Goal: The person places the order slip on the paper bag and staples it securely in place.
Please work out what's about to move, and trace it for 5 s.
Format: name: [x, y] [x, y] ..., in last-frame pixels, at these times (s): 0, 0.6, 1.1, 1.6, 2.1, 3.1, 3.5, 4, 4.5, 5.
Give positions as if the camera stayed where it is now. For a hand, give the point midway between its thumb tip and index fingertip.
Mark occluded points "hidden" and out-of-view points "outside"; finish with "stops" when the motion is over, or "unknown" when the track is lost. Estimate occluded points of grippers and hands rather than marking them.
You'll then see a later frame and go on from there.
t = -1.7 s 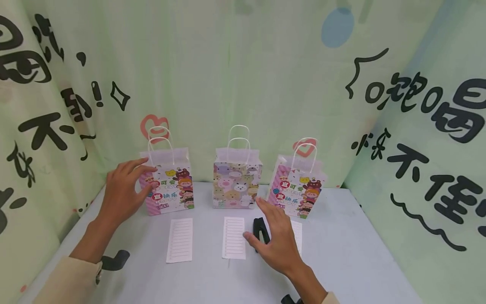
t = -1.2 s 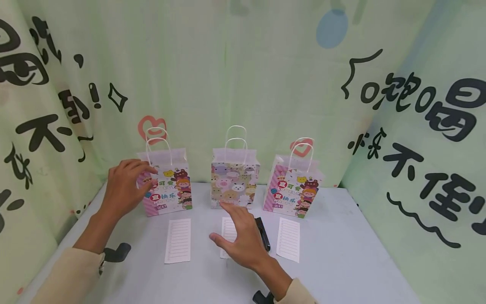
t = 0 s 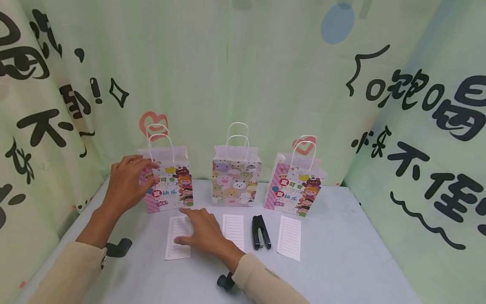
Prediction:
white lined order slip: [178, 237] [178, 238] [178, 236] [175, 224] [172, 200] [165, 186] [165, 187] [166, 181] stops
right hand: [185, 222] [186, 228] [187, 224] [184, 215] [180, 197] [175, 182] [175, 182] [184, 186] [207, 195] [235, 202]

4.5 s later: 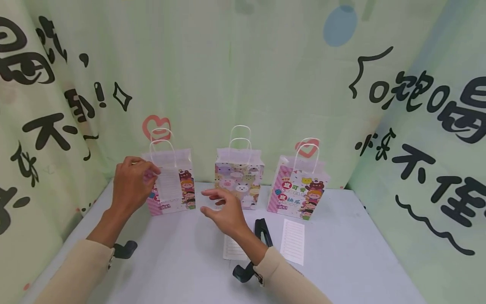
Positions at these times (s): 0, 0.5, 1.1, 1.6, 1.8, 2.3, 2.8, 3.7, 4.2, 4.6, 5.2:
black stapler: [263, 232] [263, 232] [263, 232] [261, 234] [260, 234] [259, 232] [253, 224] [220, 210] [200, 198] [187, 185] [176, 166]
right hand: [209, 198] [238, 205] [261, 214] [262, 223] [262, 224] [260, 228] [255, 222] [221, 206] [201, 198] [188, 186] [176, 169]

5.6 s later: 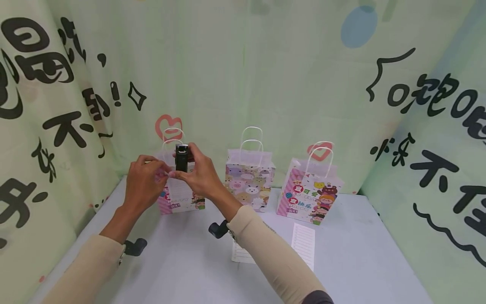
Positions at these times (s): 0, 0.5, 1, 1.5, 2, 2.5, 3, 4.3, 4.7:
black stapler: [182, 160] [179, 163] [179, 164] [178, 164] [181, 165] [184, 164] [194, 154] [240, 186] [255, 198]
right hand: [182, 162] [181, 166] [181, 167] [181, 167] [184, 170] [186, 169] [191, 160] [242, 185] [255, 194]

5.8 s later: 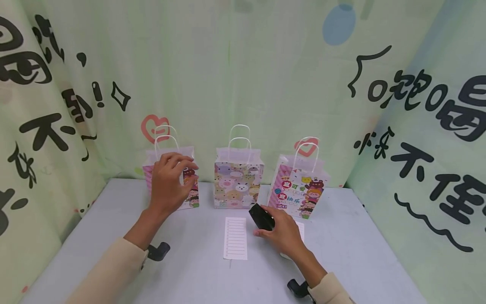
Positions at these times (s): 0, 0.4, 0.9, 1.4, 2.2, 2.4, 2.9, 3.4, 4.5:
white lined order slip: [235, 238] [235, 238] [235, 238] [235, 238] [236, 238] [236, 237] [235, 235] [232, 231] [243, 195]
black stapler: [262, 218] [262, 226] [262, 231] [261, 231] [263, 235] stops
left hand: [205, 171] [223, 169] [234, 171] stops
right hand: [264, 217] [265, 226] [266, 233] [259, 228] [244, 232] [243, 232] [243, 226] [243, 228] [250, 195]

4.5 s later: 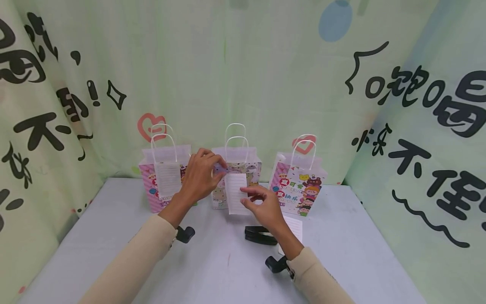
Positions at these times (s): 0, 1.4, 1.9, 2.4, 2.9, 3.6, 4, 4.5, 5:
white lined order slip: [237, 193] [237, 179] stops
black stapler: [260, 236] [260, 236] [260, 236] [260, 236] [260, 236] [258, 235] [256, 224] [256, 199] [256, 175]
right hand: [248, 193] [254, 185] [258, 202] [262, 215] [263, 230] [263, 237] [261, 226] [258, 201] [257, 178]

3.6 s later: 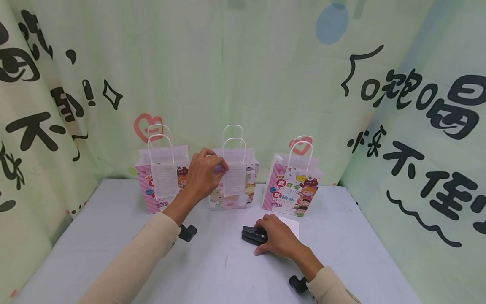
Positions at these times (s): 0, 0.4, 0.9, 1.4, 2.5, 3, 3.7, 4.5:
black stapler: [256, 236] [254, 224] [254, 200] [253, 176] [238, 158] [237, 159] [237, 161] [258, 156]
right hand: [260, 238] [258, 226] [255, 201] [255, 179] [239, 163] [240, 164] [239, 164] [258, 156]

